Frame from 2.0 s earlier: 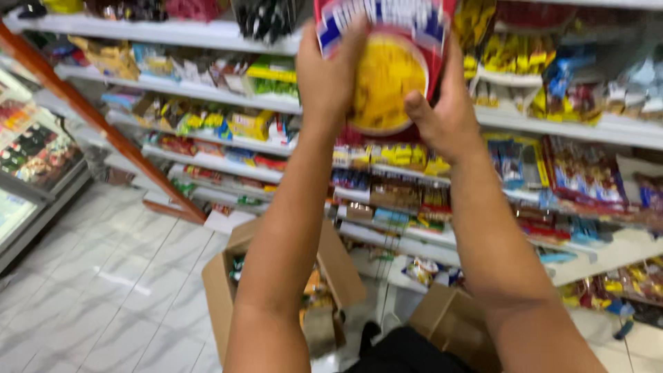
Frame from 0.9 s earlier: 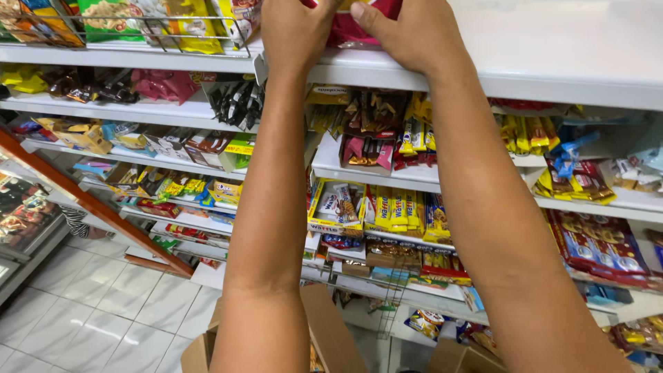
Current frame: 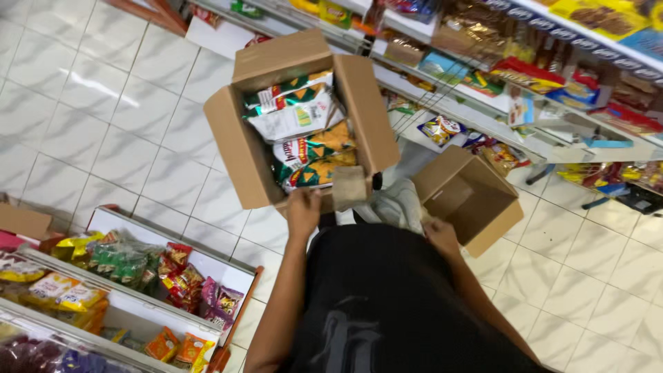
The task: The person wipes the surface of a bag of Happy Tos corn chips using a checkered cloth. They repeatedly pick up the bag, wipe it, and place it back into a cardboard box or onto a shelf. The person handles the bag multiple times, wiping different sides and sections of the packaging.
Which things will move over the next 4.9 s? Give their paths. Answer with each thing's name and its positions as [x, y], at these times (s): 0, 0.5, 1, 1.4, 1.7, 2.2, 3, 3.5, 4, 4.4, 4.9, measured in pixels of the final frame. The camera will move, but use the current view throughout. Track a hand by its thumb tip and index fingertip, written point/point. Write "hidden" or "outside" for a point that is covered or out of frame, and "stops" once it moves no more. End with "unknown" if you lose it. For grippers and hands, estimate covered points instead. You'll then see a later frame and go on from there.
red Happy Tos corn chips bag: hidden hidden hidden hidden hidden hidden [326, 180] [350, 127] [391, 80] [406, 113] [310, 201]
small beige wiping cloth: [349, 186] [348, 188] [355, 202] stops
green and white Happy Tos bag: [314, 148] [314, 148] [314, 140] [290, 128] [280, 122] [285, 123] [286, 121] [286, 110] [310, 119] [326, 142] [326, 142]
left hand: [317, 191]/[309, 187] [321, 191]/[309, 172] [297, 145]/[292, 142] [270, 132]/[270, 136] [260, 129]/[262, 131] [263, 127]/[266, 130] [258, 123]/[264, 127] [303, 126]/[258, 115] [324, 153]/[308, 125] [319, 159]/[330, 155] [300, 198]/[278, 182]
right hand: [423, 220]/[421, 219] [344, 194]/[348, 178] [352, 203]/[353, 198] [335, 168]/[333, 163] [339, 184]/[350, 185] [332, 172]/[340, 179] [330, 155]/[330, 162] [338, 123]/[344, 136] [430, 78]/[429, 82] [463, 143]/[463, 116] [392, 232]/[393, 219]

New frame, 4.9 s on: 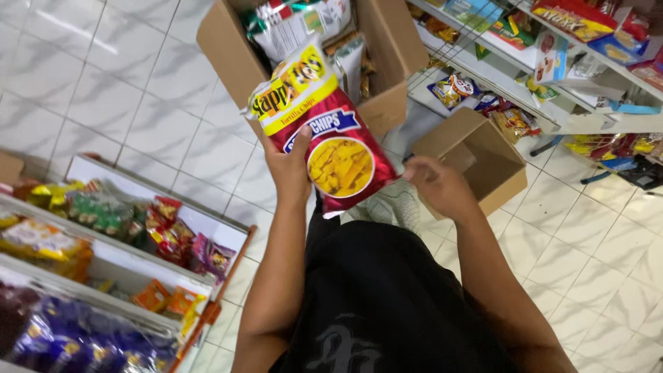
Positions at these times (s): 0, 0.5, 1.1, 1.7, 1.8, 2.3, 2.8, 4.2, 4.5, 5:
red Happy Tos corn chips bag: [319, 133] [369, 239] [344, 186] [332, 158] [331, 160] [325, 162] [362, 196] [384, 275] [423, 278] [537, 306]
small beige wiping cloth: [361, 150] [361, 150] [361, 150] [361, 150] [361, 150] [355, 170] [399, 177] outside outside outside
left hand: [309, 127]/[283, 109] [360, 238]/[342, 217] [340, 183]/[332, 179] [329, 158]/[321, 153] [327, 160]/[320, 155] [321, 161]/[314, 156] [347, 192]/[355, 183] [389, 272]/[384, 257] [437, 286]/[418, 272] [526, 313]/[532, 294]
right hand: [407, 175]/[406, 164] [380, 246]/[378, 232] [367, 173]/[366, 175] [344, 164]/[347, 164] [345, 165]/[348, 166] [350, 147]/[348, 145] [425, 163]/[415, 154] [407, 291]/[411, 274] [462, 277]/[480, 250] [627, 304]/[620, 286]

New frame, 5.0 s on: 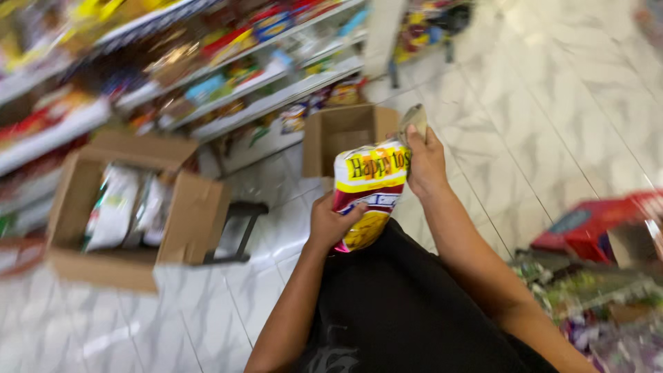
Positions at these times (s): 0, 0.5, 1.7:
red Happy Tos corn chips bag: [368, 194] [445, 201] [442, 185]
small beige wiping cloth: [413, 122] outside outside
left hand: [364, 206]/[358, 190] [451, 200]/[453, 192] [445, 182]/[456, 180]
right hand: [411, 125]/[405, 118] [475, 199]/[536, 173] [502, 199]/[535, 207]

